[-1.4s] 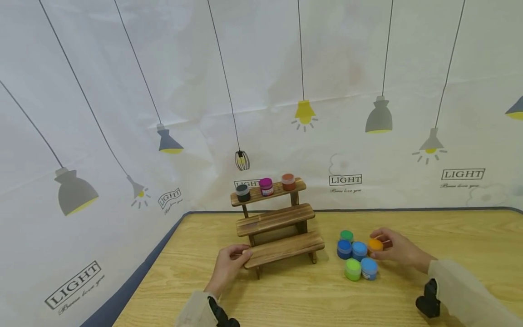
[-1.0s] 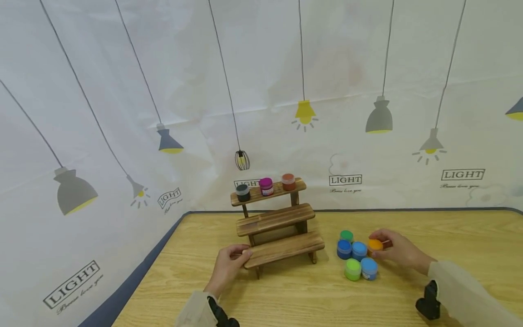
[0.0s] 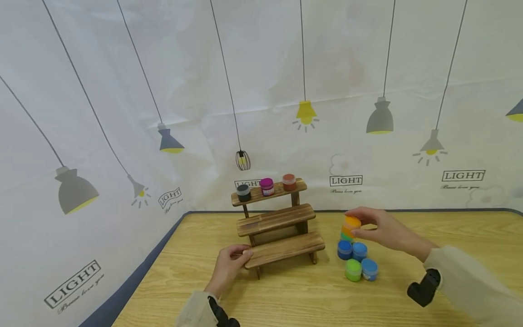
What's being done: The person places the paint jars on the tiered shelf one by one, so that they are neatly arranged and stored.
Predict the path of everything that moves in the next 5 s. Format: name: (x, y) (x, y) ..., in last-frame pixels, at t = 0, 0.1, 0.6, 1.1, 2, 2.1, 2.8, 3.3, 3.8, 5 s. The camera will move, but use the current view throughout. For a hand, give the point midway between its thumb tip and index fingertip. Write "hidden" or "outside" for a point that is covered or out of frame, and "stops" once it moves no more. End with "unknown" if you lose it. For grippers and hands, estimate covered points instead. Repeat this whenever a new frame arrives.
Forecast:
orange paint jar: (351, 226) (339, 223) (294, 232) (266, 232) (250, 223) stops
right hand: (343, 220) (332, 219) (289, 226) (263, 226) (248, 216) (248, 217) (248, 217) (249, 218) (254, 217) (314, 215)

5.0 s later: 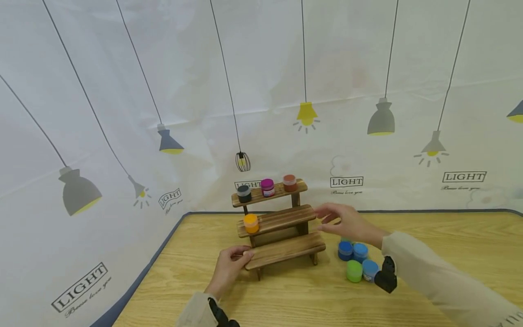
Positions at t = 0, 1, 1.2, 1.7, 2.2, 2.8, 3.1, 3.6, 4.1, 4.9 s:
light blue paint jar: (360, 252) (360, 252) (360, 252) (360, 252) (365, 252) (375, 250) (375, 251) (375, 249) (377, 242) (329, 234)
right hand: (314, 217) (351, 232) (352, 238) (350, 244) (355, 243) (365, 240) (366, 244) (368, 245) (368, 236) (325, 227)

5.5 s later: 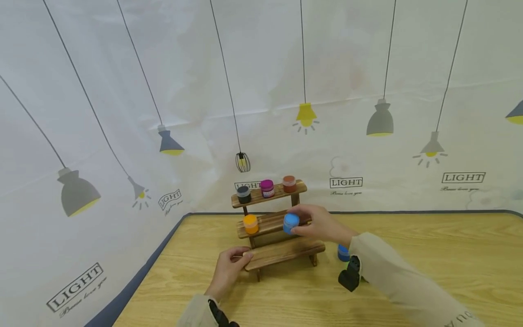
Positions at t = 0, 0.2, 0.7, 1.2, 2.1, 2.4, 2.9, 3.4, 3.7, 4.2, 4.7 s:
light blue paint jar: (291, 223) (285, 218) (276, 216) stops
right hand: (289, 218) (282, 212) (274, 210) (273, 213) (273, 215) (277, 214) (291, 208) (306, 209) (324, 217) (349, 234) (358, 253)

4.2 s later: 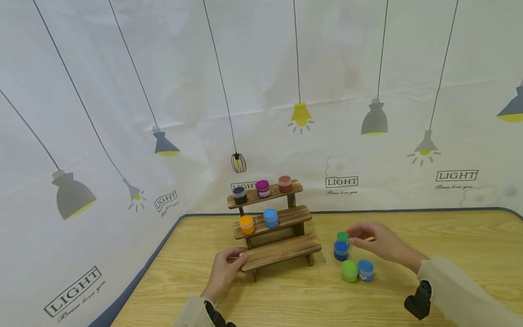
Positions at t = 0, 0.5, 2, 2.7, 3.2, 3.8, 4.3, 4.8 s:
light blue paint jar: (366, 271) (366, 271) (366, 268) (372, 257) (355, 249) (324, 236) (304, 222) (296, 212)
right hand: (344, 233) (354, 252) (353, 262) (360, 250) (344, 242) (315, 230) (297, 217) (289, 208)

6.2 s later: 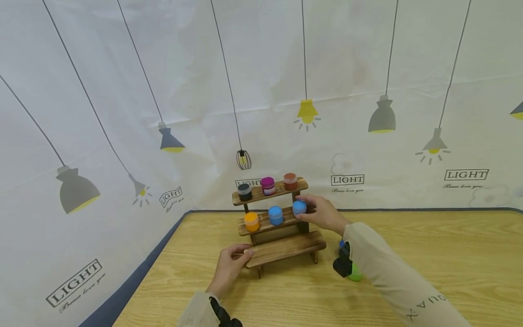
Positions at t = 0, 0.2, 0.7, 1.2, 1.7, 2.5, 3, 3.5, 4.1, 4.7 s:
lime green paint jar: (355, 272) (355, 272) (355, 272) (355, 272) (355, 272) (354, 269) (355, 269) (350, 267) (324, 262) (285, 261)
right hand: (295, 205) (296, 204) (309, 203) (323, 214) (339, 237) (345, 261) (345, 263) (340, 261) (317, 258) (281, 256)

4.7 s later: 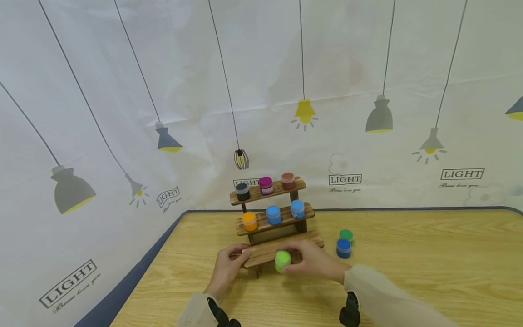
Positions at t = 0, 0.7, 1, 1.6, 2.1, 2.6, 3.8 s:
lime green paint jar: (283, 261) (262, 251) stops
right hand: (279, 255) (259, 246) (257, 245) (256, 246) (257, 245) (272, 241) (338, 233)

